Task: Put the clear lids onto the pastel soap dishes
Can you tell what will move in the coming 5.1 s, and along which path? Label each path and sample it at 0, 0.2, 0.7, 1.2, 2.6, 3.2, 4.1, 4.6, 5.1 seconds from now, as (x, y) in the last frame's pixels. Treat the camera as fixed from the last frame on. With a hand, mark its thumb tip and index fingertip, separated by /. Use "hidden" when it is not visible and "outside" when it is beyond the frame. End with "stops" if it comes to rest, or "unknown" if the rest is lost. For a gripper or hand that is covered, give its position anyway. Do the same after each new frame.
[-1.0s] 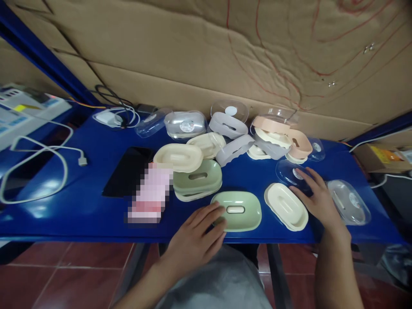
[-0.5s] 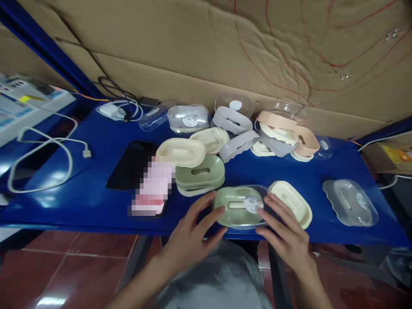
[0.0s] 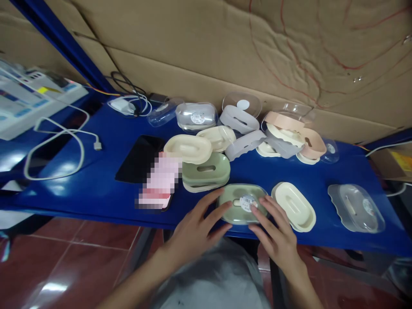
clear lid with round sticker: (243, 203) (242, 202) (248, 208) (345, 210) (344, 200) stops
green soap dish: (243, 205) (242, 205) (248, 212) (341, 214) (340, 202) stops
green slotted soap dish insert: (206, 170) (206, 170) (206, 170) (206, 170) (257, 196) (255, 197) (258, 199) stops
clear lid with round sticker: hidden hidden hidden hidden hidden hidden hidden (242, 125) (299, 263)
gray slotted soap dish insert: (239, 120) (239, 120) (239, 120) (239, 120) (239, 120) (239, 120) (239, 120) (259, 105) (256, 124)
left hand: (228, 223)/(231, 203) (229, 223)/(230, 204) (226, 228)/(235, 213) (223, 222)/(231, 210) (246, 212)/(255, 209) (247, 218)/(254, 208) (234, 142)/(242, 137) (226, 135)/(234, 118) (255, 239)/(277, 228)
right hand: (253, 224)/(253, 209) (252, 225)/(250, 209) (258, 226)/(261, 211) (327, 220)/(366, 220) (269, 222)/(274, 205) (265, 220)/(260, 205) (268, 217)/(262, 204) (269, 219)/(268, 203) unknown

